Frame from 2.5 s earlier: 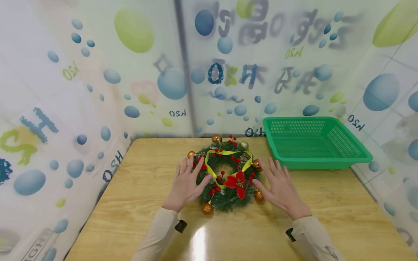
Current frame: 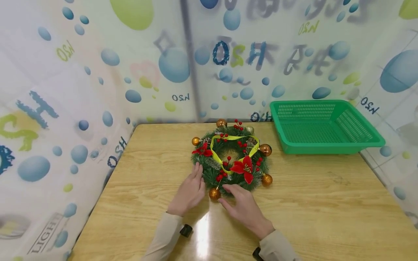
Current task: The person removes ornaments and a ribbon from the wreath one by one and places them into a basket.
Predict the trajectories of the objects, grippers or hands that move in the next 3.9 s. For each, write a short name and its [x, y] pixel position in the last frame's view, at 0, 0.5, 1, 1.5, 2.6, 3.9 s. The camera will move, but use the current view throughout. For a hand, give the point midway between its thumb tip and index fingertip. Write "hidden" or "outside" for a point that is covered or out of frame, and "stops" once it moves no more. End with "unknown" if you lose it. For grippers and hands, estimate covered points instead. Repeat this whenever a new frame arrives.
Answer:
small orange-gold ball ornament: [214, 194] [215, 194] [222, 192] [226, 188] [226, 188] [247, 162]
right hand: [217, 194] [214, 195] [218, 192] [221, 189] [221, 189] [243, 163]

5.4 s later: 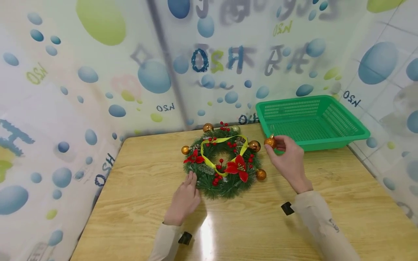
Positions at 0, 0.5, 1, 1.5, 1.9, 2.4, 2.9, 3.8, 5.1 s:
small orange-gold ball ornament: [270, 143] [282, 136] [294, 130] [301, 128] [305, 127] [308, 123] [311, 121] [308, 121] [296, 132]
right hand: [266, 142] [278, 135] [291, 130] [297, 128] [302, 127] [305, 122] [306, 121] [303, 121] [301, 129]

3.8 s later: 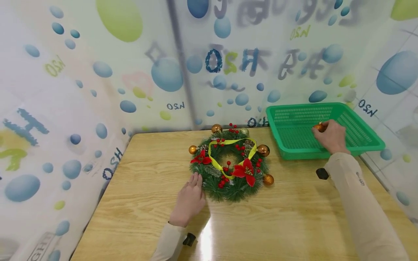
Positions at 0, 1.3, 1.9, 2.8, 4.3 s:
small orange-gold ball ornament: [321, 128] [308, 139] stops
right hand: [315, 127] [313, 136] [305, 139] [291, 147] [264, 177]

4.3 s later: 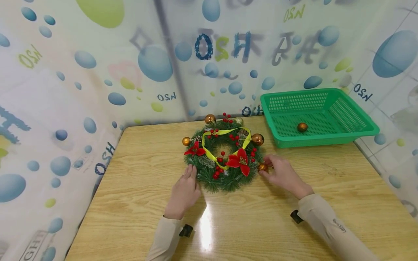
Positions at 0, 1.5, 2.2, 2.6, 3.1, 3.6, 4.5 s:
small orange-gold ball ornament: [263, 167] [261, 162] [263, 159] [263, 158] [270, 151] [294, 130] [312, 115]
right hand: [258, 167] [258, 164] [259, 161] [260, 160] [268, 151] [291, 130] [311, 115]

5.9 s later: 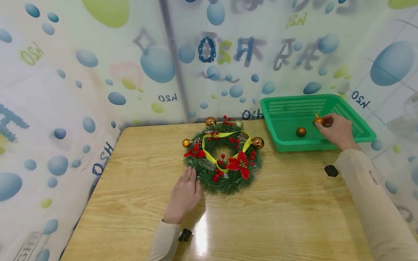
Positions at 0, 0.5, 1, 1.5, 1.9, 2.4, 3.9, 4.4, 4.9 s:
small orange-gold ball ornament: [318, 121] [318, 123] [321, 122] [334, 138] [334, 138] [334, 138] hidden hidden hidden
right hand: [316, 122] [316, 124] [316, 123] [317, 120] [298, 125] [268, 132] [252, 141] stops

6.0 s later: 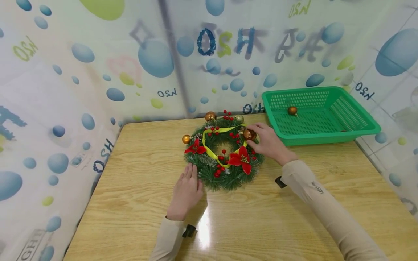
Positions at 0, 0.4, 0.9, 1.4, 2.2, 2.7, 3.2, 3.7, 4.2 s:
shiny copper ball ornament: [250, 134] [252, 132] [259, 131] [266, 128] [286, 121] [300, 117] [312, 116] [315, 115] [303, 127]
right hand: [243, 134] [245, 132] [253, 131] [261, 128] [282, 120] [296, 117] [308, 116] stops

